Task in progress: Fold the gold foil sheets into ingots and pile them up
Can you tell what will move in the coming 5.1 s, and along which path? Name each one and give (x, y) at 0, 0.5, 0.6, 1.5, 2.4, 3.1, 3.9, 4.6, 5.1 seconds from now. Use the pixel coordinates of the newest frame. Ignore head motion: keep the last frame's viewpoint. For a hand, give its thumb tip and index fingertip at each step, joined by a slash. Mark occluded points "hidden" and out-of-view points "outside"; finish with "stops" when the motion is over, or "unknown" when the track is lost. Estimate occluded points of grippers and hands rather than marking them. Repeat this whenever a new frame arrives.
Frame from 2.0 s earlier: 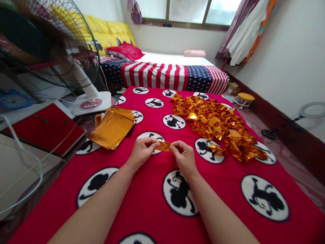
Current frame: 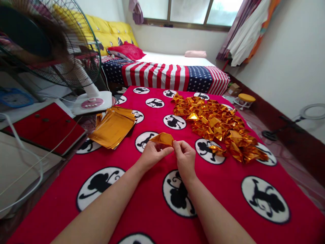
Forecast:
left hand: (173, 148)/(171, 145) (157, 138)/(158, 135) (163, 142)/(162, 137) (162, 141)/(161, 140) (164, 148)/(166, 142) (163, 145)/(165, 141) (161, 146)/(165, 138) (163, 147)/(166, 138) (167, 148)/(170, 142)
right hand: (176, 141)/(176, 151) (180, 141)/(183, 153) (180, 141)/(183, 153) (174, 143)/(175, 141) (172, 146)/(173, 143) (170, 147)/(171, 143) (169, 146)/(170, 143) (172, 147)/(172, 142) (171, 148)/(173, 147)

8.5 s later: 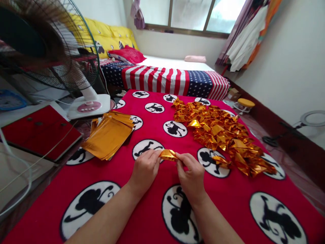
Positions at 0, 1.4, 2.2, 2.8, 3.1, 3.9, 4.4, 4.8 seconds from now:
left hand: (160, 156)/(163, 152) (158, 157)/(164, 154) (158, 157)/(164, 157) (158, 158)/(159, 162) (160, 158)/(159, 165) (163, 155)/(161, 163) (163, 156)/(161, 165) (164, 155)/(161, 167)
right hand: (180, 159)/(174, 155) (179, 159)/(172, 156) (179, 160)/(171, 157) (178, 159)/(173, 158) (179, 158)/(174, 161) (175, 158)/(173, 164) (175, 157)/(174, 166) (176, 156)/(175, 165)

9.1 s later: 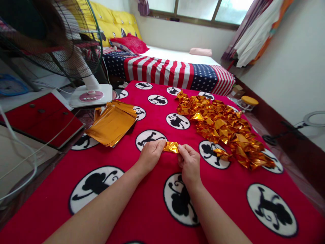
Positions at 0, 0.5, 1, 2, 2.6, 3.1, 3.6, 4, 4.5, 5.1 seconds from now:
left hand: (165, 140)/(162, 151) (166, 140)/(162, 152) (166, 139)/(163, 150) (164, 139)/(162, 151) (165, 140)/(162, 151) (167, 143)/(161, 154) (163, 141)/(163, 148) (165, 141)/(163, 148) (166, 142)/(165, 144) (166, 142)/(165, 143)
right hand: (179, 145)/(182, 157) (180, 144)/(182, 156) (179, 144)/(180, 154) (178, 147)/(177, 149) (179, 145)/(178, 148) (180, 146)/(179, 147) (179, 146)/(177, 148) (180, 147)/(178, 148) (179, 146)/(178, 148) (180, 146)/(178, 146)

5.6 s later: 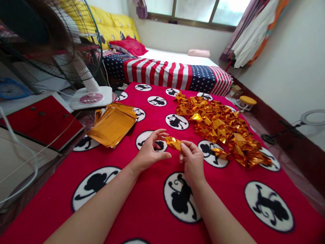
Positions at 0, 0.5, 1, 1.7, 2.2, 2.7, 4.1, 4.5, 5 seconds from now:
folded gold foil piece: (173, 143) (168, 144) (168, 145) (169, 145) (173, 144) (171, 146) (170, 149) stops
left hand: (171, 152)/(166, 133) (175, 153)/(171, 142) (174, 152)/(171, 145) (172, 151)/(171, 148) (163, 140)/(163, 143) (165, 142)/(162, 152) (165, 142)/(164, 152) (166, 142)/(164, 152) (164, 140)/(164, 150)
right hand: (182, 144)/(181, 144) (177, 144)/(177, 145) (177, 145)/(177, 146) (178, 145)/(178, 147) (180, 145)/(180, 146) (177, 145)/(176, 145) (177, 147)/(176, 148) stops

